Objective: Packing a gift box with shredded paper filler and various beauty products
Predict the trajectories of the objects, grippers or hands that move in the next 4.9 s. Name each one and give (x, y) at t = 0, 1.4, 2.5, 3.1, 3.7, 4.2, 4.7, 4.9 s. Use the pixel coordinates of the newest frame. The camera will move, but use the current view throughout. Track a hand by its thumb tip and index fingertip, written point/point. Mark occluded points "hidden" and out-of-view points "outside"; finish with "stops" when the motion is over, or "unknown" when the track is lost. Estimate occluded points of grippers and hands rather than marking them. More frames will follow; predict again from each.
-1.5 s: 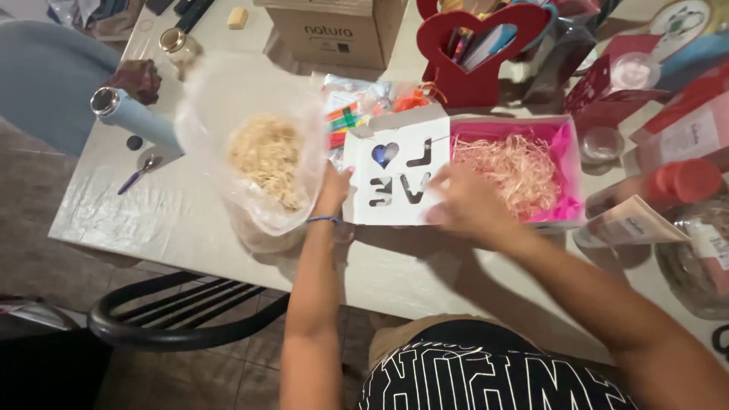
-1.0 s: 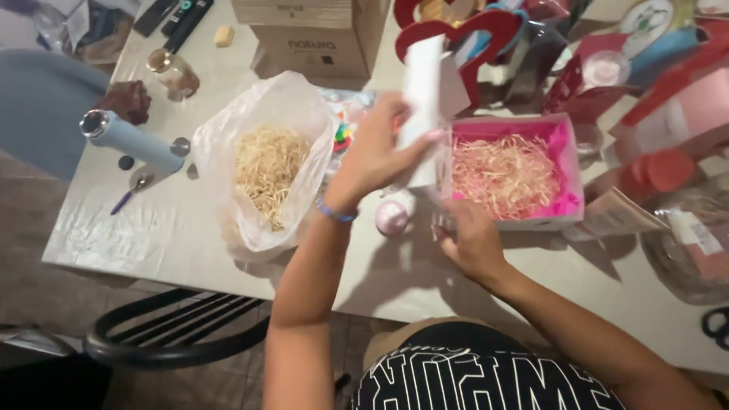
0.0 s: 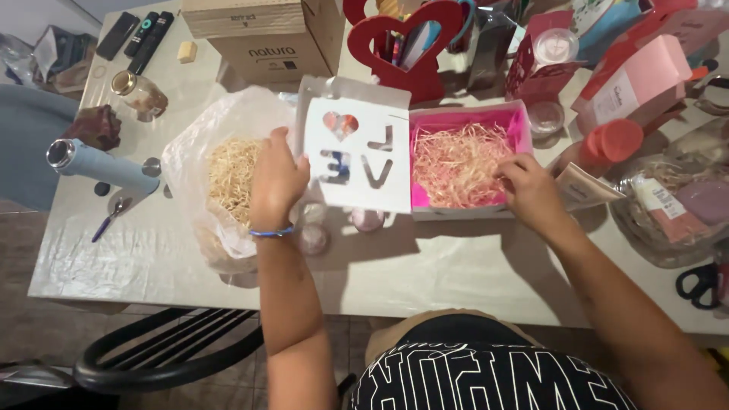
pink pump bottle with red cap: (595, 153) (595, 153) (595, 153) (595, 153) (595, 153) (588, 152) (651, 137) (691, 86)
bunch of shredded paper filler: (460, 165) (462, 158) (459, 157) (460, 155) (460, 158) (463, 156) (471, 158) (480, 158)
left hand: (304, 156)/(286, 130) (461, 196)/(459, 177) (450, 162)/(451, 161) (452, 186)/(450, 185) (451, 160)/(451, 155) (496, 233)/(482, 209) (459, 171)/(461, 173) (495, 168)/(489, 139)
right hand: (501, 181)/(496, 177) (486, 196)/(492, 185) (474, 165)/(471, 160) (483, 185)/(483, 181) (477, 157)/(465, 140) (594, 178)/(625, 137) (635, 147)/(699, 102) (691, 86)/(718, 31)

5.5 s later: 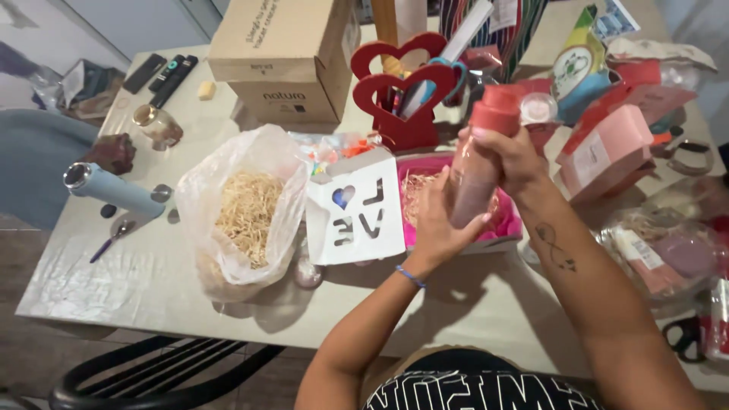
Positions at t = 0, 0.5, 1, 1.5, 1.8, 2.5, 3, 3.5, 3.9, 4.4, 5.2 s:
pink pump bottle with red cap: (481, 159) (473, 159) (483, 170) (454, 161) (444, 173) (445, 213) (446, 211) (444, 205) (445, 205) (451, 214) (437, 217)
peach and white cream tube: (561, 233) (561, 233) (561, 233) (561, 233) (561, 233) (561, 233) (561, 233) (561, 233) (565, 240) (591, 200) (465, 192)
left hand: (489, 221)/(447, 169) (491, 228)/(454, 193) (488, 247)/(463, 184) (481, 218)/(454, 183) (459, 269)/(450, 246) (436, 247)/(435, 249) (439, 253)/(436, 251) (488, 245)/(495, 231) (493, 249)/(494, 243) (432, 231)/(438, 218) (460, 231)/(462, 230)
right hand: (472, 133)/(471, 121) (466, 119)/(471, 85) (467, 122)/(472, 93) (418, 154)/(455, 100) (417, 181)/(435, 143) (414, 215)/(428, 203) (420, 198)/(435, 179) (583, 212)/(595, 188) (520, 257)/(560, 237) (543, 235)/(564, 219) (465, 218)/(471, 202)

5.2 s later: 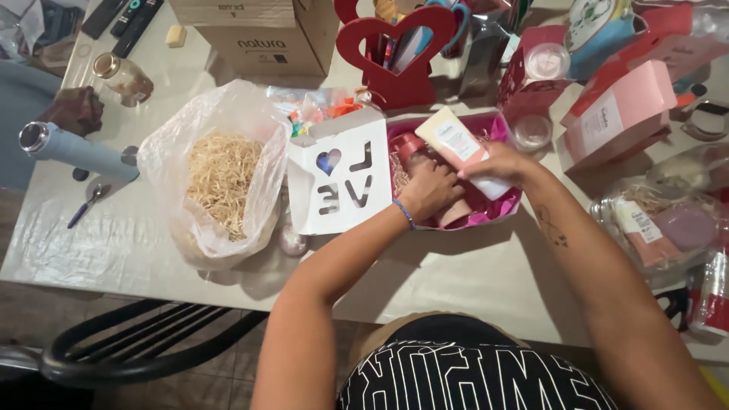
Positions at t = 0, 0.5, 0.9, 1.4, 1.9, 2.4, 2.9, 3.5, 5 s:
peach and white cream tube: (461, 151) (455, 158) (463, 162) (467, 164) (467, 166) (467, 166) (467, 166) (468, 164) (468, 178)
bunch of shredded paper filler: (403, 175) (403, 175) (403, 175) (403, 175) (403, 175) (403, 175) (403, 175) (403, 175) (446, 159)
left hand: (454, 192)/(455, 191) (442, 194)/(444, 192) (443, 203)/(448, 188) (439, 194)/(450, 185) (436, 167)/(438, 164) (442, 176)/(445, 168) (432, 176)/(438, 164) (444, 157)/(417, 138) (447, 163)/(433, 148)
right hand: (459, 180)/(467, 162) (455, 183)/(469, 160) (469, 181)/(479, 179) (475, 173)/(474, 161) (435, 207)/(455, 177) (419, 202)/(455, 178) (467, 175)/(473, 163) (458, 184)/(486, 142) (448, 169)/(454, 153)

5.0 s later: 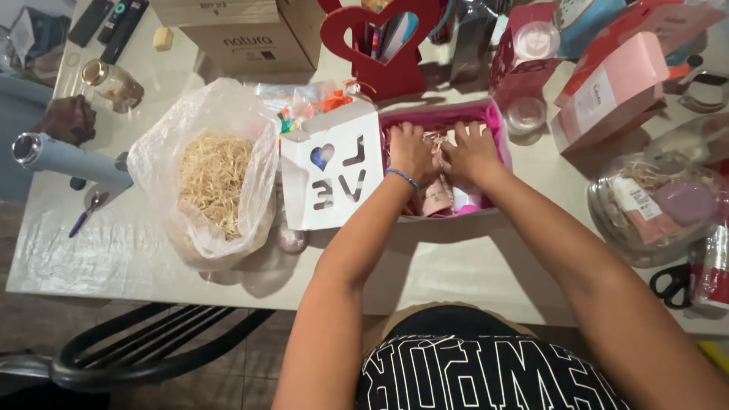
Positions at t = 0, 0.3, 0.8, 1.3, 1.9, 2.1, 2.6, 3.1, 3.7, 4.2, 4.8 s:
white LOVE gift box with pink lining: (394, 163) (394, 163) (396, 166) (447, 146) (445, 163) (444, 164) (442, 165) (441, 152) (386, 168) stops
pink pump bottle with red cap: (428, 177) (423, 173) (421, 175) (421, 175) (421, 175) (421, 175) (421, 175) (421, 175) (421, 175) (418, 170) (414, 173)
left hand: (440, 157)/(426, 142) (442, 177)/(430, 155) (354, 210)/(362, 214) (422, 234)/(417, 193) (428, 242)/(448, 205) (430, 240)/(446, 204) (443, 237)/(444, 200) (427, 213)/(391, 188) (352, 211)/(384, 238) (432, 200)/(438, 191) (435, 207)/(438, 192)
right hand: (442, 163)/(447, 146) (449, 159)/(453, 133) (505, 195)/(505, 160) (524, 182)/(505, 179) (490, 199)/(489, 170) (492, 198)/(498, 167) (487, 196)/(507, 175) (520, 190)/(537, 165) (470, 180)/(465, 168) (449, 180)/(469, 151) (455, 176)/(447, 169)

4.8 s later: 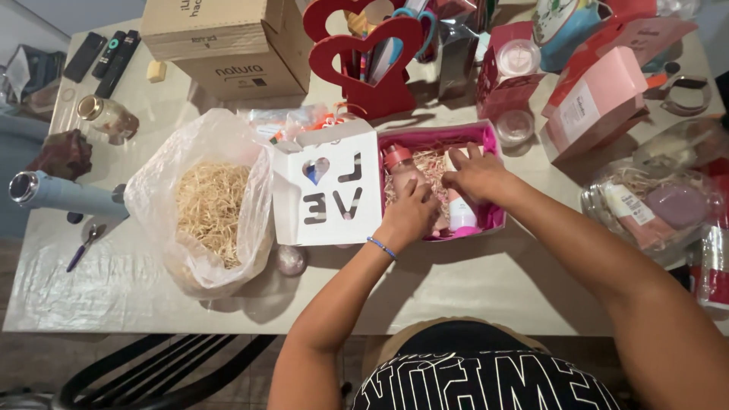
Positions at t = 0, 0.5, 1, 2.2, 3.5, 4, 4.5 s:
peach and white cream tube: (459, 191) (458, 186) (458, 186) (463, 188) (452, 175) stops
left hand: (435, 219)/(437, 204) (427, 215)/(428, 191) (392, 203)/(399, 204) (454, 203)/(453, 193) (377, 264)/(378, 277) (371, 245)/(367, 257) (359, 265)/(352, 272)
right hand: (453, 187)/(444, 180) (429, 169)/(430, 154) (390, 170)/(408, 154) (445, 168)/(452, 148) (500, 170)/(507, 166) (500, 164)/(483, 177) (484, 168)/(471, 163)

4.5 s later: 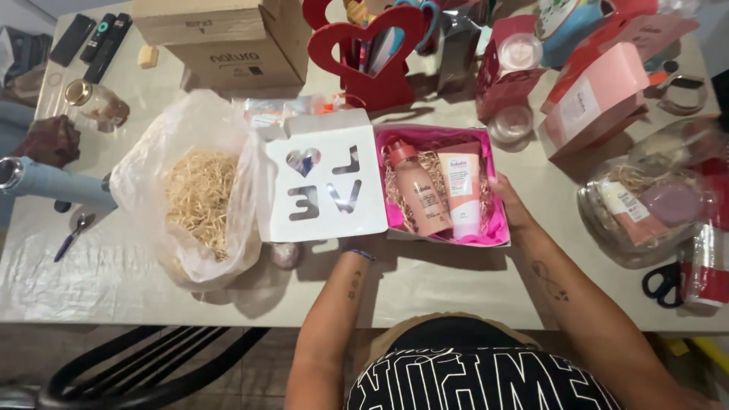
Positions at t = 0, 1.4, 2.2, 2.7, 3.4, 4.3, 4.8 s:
pink pump bottle with red cap: (418, 190) (418, 190) (418, 190) (418, 190) (411, 206) (408, 206) (406, 201)
left hand: (355, 267)/(348, 275) (359, 295)/(345, 289) (388, 251)/(366, 244) (392, 259)/(367, 247) (351, 244)/(335, 228) (355, 241)/(337, 222) (355, 240)/(339, 224)
right hand: (482, 172)/(470, 166) (514, 150)/(486, 137) (492, 165)/(476, 166) (467, 186)/(459, 173) (380, 186)/(412, 163) (394, 177)/(396, 148) (390, 204)/(410, 164)

